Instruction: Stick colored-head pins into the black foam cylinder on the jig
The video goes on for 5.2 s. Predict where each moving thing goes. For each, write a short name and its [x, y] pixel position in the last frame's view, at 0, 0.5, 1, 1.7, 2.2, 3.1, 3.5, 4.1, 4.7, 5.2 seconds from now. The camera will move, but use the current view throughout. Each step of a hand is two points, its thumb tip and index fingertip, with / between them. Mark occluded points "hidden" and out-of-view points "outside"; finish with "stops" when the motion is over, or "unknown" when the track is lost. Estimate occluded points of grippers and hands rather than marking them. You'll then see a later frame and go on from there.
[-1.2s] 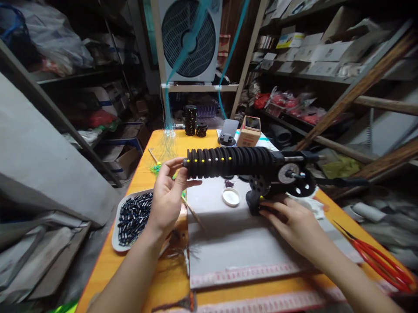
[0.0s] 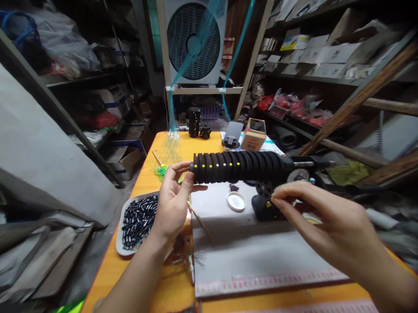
left hand: [194, 170]/[192, 164] [186, 166]/[187, 163] [175, 163]/[182, 162] [178, 164]/[184, 164] [193, 170]/[192, 162] stops
right hand: [277, 199]/[275, 198] [238, 213]/[230, 207] [205, 195]/[206, 193] [196, 204]/[198, 201] [256, 157]/[251, 158] [249, 160]/[244, 161] [256, 206]/[249, 201] [271, 200]/[264, 199] [264, 155]/[256, 159] [262, 167]/[247, 166]

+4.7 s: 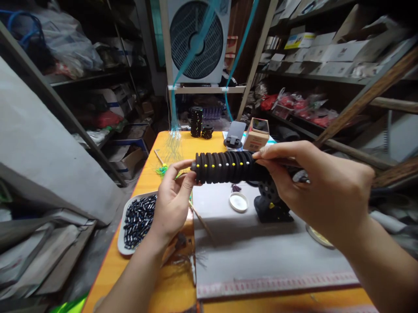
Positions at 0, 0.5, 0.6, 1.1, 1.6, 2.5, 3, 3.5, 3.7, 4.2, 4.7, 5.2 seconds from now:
yellow-headed pin: hidden hidden hidden hidden [293, 200] [262, 156] [258, 158] [264, 162] stops
right hand: [269, 156]/[260, 160] [266, 168]/[251, 167] [272, 184]/[261, 176] [278, 220]/[280, 215] [306, 210]/[297, 204] [277, 157]/[279, 160] [278, 166]/[269, 170] [288, 216]/[279, 213] [281, 213]/[283, 210] [278, 214]/[281, 213] [285, 220]/[284, 218] [295, 173]/[285, 169]

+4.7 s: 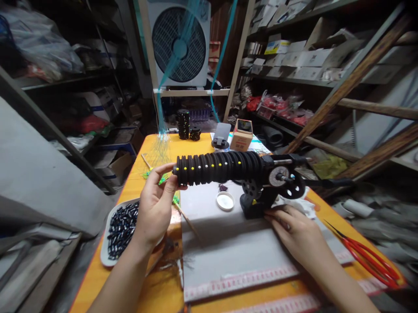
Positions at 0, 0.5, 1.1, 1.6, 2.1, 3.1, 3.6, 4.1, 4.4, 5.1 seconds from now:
red-headed pin: hidden [255, 164] [243, 158] [246, 162] stops
right hand: [267, 215]/[267, 213] [266, 171]/[257, 168] [256, 160]/[246, 158] [268, 170]/[256, 158] [275, 211]/[279, 210] [257, 157]/[253, 158] [258, 159]/[252, 160] [257, 165]/[249, 162] [277, 209]/[275, 210] [280, 219]/[283, 217]

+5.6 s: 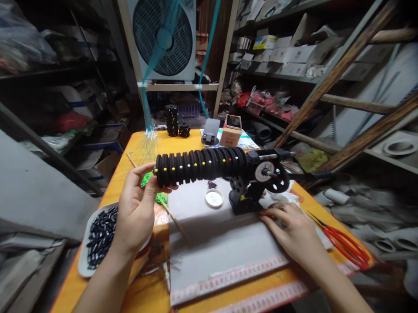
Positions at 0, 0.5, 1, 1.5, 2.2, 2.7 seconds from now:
orange-headed pin: hidden hidden hidden [249, 153] [240, 153] [241, 151]
right hand: [261, 214]/[263, 213] [253, 222]/[256, 220] [246, 222]/[247, 224] [257, 167]/[263, 152] [251, 159]/[251, 158] [253, 158]/[263, 153]

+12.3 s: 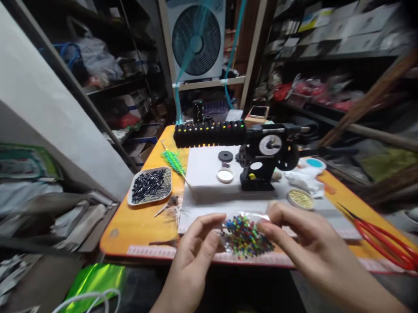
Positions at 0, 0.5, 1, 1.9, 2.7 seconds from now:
clear bag of colored pins: [247, 237] [297, 222] [308, 218] [287, 230] [277, 196]
left hand: [217, 228]/[224, 217] [282, 195]/[283, 194] [294, 197]/[286, 198] [274, 219]/[281, 227] [268, 201]/[267, 183]
right hand: [261, 222]/[270, 241] [272, 191]/[322, 201] [296, 177]/[316, 204] [291, 236]/[276, 194] [267, 188]/[277, 194]

